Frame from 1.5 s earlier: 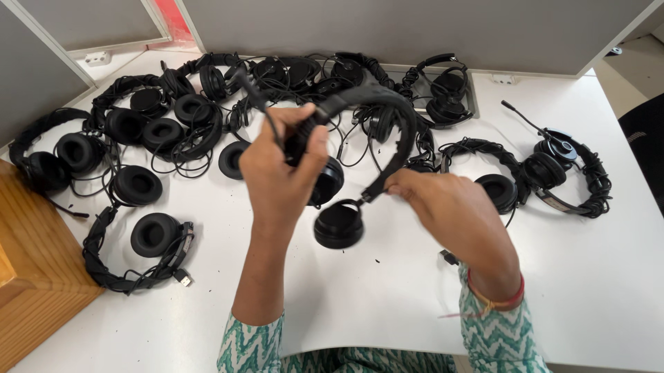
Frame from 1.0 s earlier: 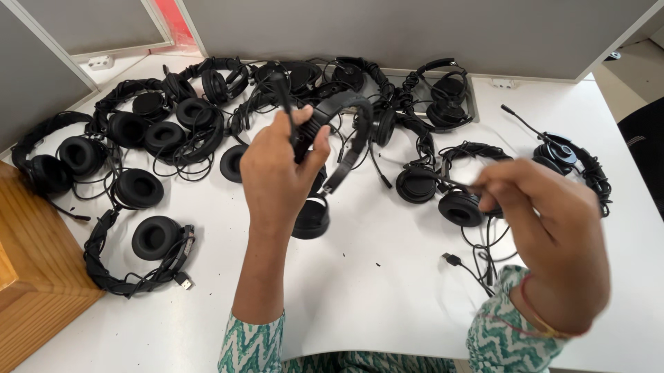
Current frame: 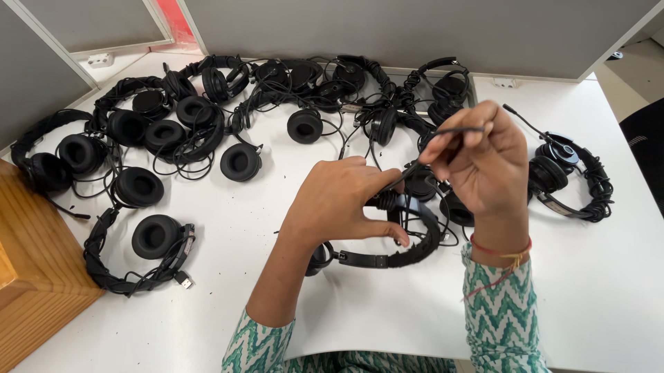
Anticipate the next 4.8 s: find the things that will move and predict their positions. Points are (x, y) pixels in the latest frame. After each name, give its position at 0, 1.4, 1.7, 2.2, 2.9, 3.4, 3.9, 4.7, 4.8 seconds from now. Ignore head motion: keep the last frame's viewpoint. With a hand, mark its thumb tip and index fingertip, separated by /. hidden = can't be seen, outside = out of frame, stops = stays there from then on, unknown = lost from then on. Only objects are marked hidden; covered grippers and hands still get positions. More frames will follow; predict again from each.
black wired headset with microphone: (376, 226) (403, 185) (395, 176) (387, 173) (379, 158) (375, 170) (377, 199) (382, 195) (383, 195)
left hand: (409, 245)/(393, 188) (370, 153)/(363, 159) (367, 142)/(357, 147) (357, 137)/(363, 126) (361, 133)/(361, 122) (369, 143)/(362, 136) (412, 185)/(389, 163) (398, 192)/(394, 158) (401, 190)/(392, 168)
right hand: (479, 126)/(473, 142) (441, 103)/(426, 112) (418, 125)/(408, 140) (441, 133)/(439, 124) (382, 163)/(380, 157) (424, 186)/(422, 174) (417, 164)/(420, 158) (404, 132)/(408, 129) (399, 136)/(404, 131)

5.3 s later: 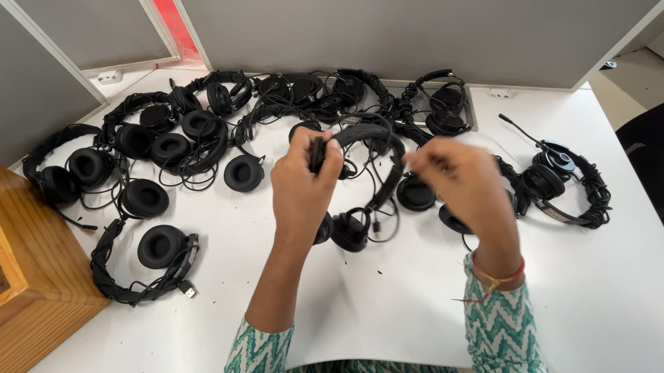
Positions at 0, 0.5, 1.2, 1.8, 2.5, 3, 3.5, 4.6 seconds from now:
black wired headset with microphone: (351, 180) (348, 167) (322, 153) (343, 173) (369, 183) (359, 168) (303, 142) (349, 185)
left hand: (334, 141)/(329, 146) (325, 137)/(322, 135) (301, 128)/(294, 126) (316, 146)/(313, 139) (338, 155)/(335, 151) (352, 149)/(334, 140) (285, 126)/(266, 121) (355, 170)/(344, 153)
right hand: (406, 159)/(415, 162) (355, 179)/(358, 169) (489, 177)/(464, 199) (504, 132)/(509, 118) (351, 195)/(350, 161) (394, 212)/(400, 199) (495, 255)/(489, 249) (639, 151)/(607, 154)

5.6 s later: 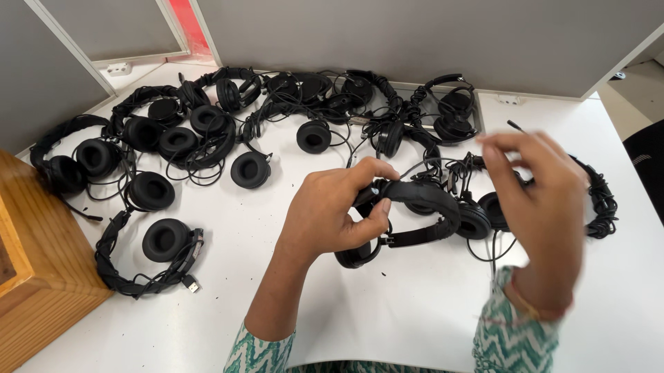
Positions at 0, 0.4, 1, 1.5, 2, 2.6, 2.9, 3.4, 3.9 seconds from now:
black wired headset with microphone: (386, 212) (377, 200) (385, 193) (371, 202) (380, 215) (390, 209) (381, 213) (338, 166) (334, 167)
left hand: (386, 203)/(388, 179) (374, 182)/(370, 160) (389, 173)/(377, 154) (391, 179)/(375, 163) (420, 211)/(392, 184) (414, 214)/(395, 193) (405, 197)/(395, 186) (309, 131)/(303, 133) (295, 128)/(295, 132)
right hand: (485, 150)/(484, 142) (401, 238)/(412, 181) (389, 216)/(387, 215) (473, 222)/(466, 204) (430, 214)/(426, 200) (421, 149)/(420, 150) (408, 161)/(412, 151) (428, 169)/(429, 150) (392, 156)/(401, 145)

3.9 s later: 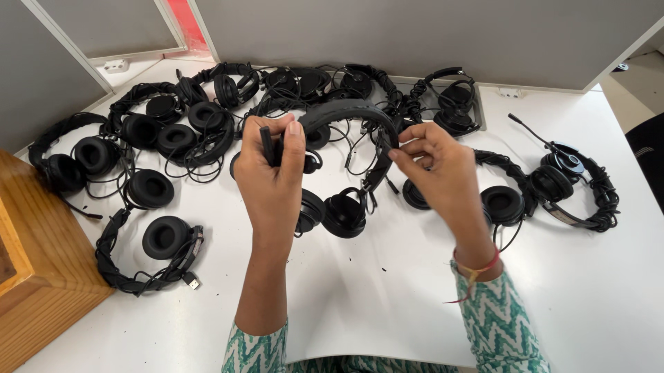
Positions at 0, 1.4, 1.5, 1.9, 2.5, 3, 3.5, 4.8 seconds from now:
black wired headset with microphone: (334, 164) (319, 154) (323, 156) (344, 185) (370, 184) (372, 180) (376, 192) (373, 206)
left hand: (294, 125)/(295, 129) (283, 121)/(275, 125) (285, 123)/(280, 128) (299, 137)/(302, 144) (373, 166)/(353, 154) (379, 168)/(346, 152) (382, 180)/(364, 141) (397, 197)/(386, 178)
right hand: (393, 153)/(402, 142) (475, 228)/(466, 187) (501, 173)/(502, 155) (439, 141)/(427, 122) (385, 188)/(375, 162) (367, 212)/(363, 203) (421, 211)/(420, 193) (407, 155)/(412, 141)

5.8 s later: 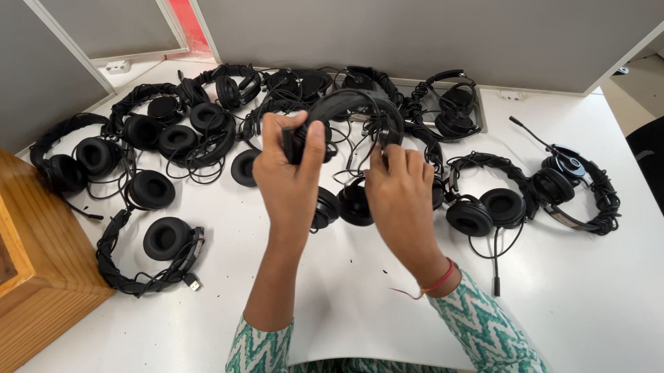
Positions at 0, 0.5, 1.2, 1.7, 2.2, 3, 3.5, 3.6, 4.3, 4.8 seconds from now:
black wired headset with microphone: (340, 153) (342, 155) (337, 160) (353, 200) (373, 189) (354, 168) (370, 216) (373, 218) (369, 189) (360, 197)
left hand: (317, 125)/(306, 126) (326, 128)/(313, 130) (319, 127)/(304, 128) (333, 148)/(326, 148) (350, 148)/(338, 145) (355, 144)/(335, 137) (392, 184)/(383, 167) (388, 187)/(380, 168) (359, 151)/(334, 104) (375, 174)/(374, 152)
right hand: (371, 173)/(376, 148) (346, 202)/(337, 165) (472, 178)/(471, 164) (445, 155)/(442, 131) (387, 188)/(381, 161) (384, 215)/(384, 198) (413, 167)/(412, 162) (416, 162)/(414, 161) (429, 168)/(423, 166) (422, 181)/(418, 175)

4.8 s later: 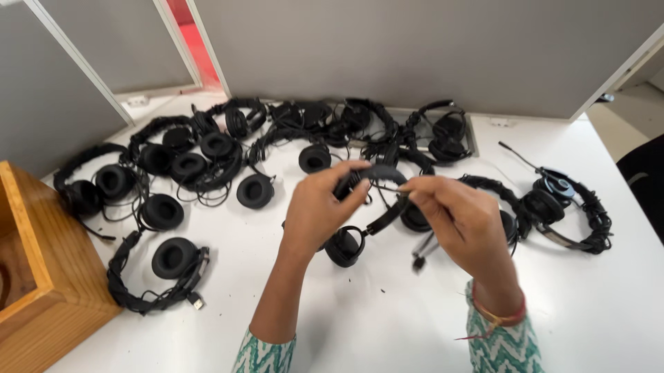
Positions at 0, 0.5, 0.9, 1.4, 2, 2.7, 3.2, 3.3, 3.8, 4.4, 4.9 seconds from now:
black wired headset with microphone: (355, 207) (360, 213) (372, 203) (368, 184) (363, 178) (361, 173) (361, 172) (362, 176) (325, 164) (351, 204) (368, 205)
left hand: (369, 184)/(368, 164) (388, 188)/(378, 178) (378, 180)/(364, 168) (342, 150)/(326, 147) (336, 149)/(328, 142) (331, 152)/(334, 133) (329, 149)/(328, 137) (331, 150)/(332, 139) (331, 140)/(315, 131) (389, 190)/(365, 174) (379, 185)/(362, 162)
right hand: (413, 190)/(410, 185) (412, 113)/(407, 112) (370, 132)/(367, 131) (357, 169)/(352, 170) (414, 146)/(406, 125) (364, 174)/(362, 147) (338, 188)/(336, 148) (336, 196)/(328, 152) (361, 180)/(359, 171) (387, 142)/(387, 135) (383, 145)/(377, 140)

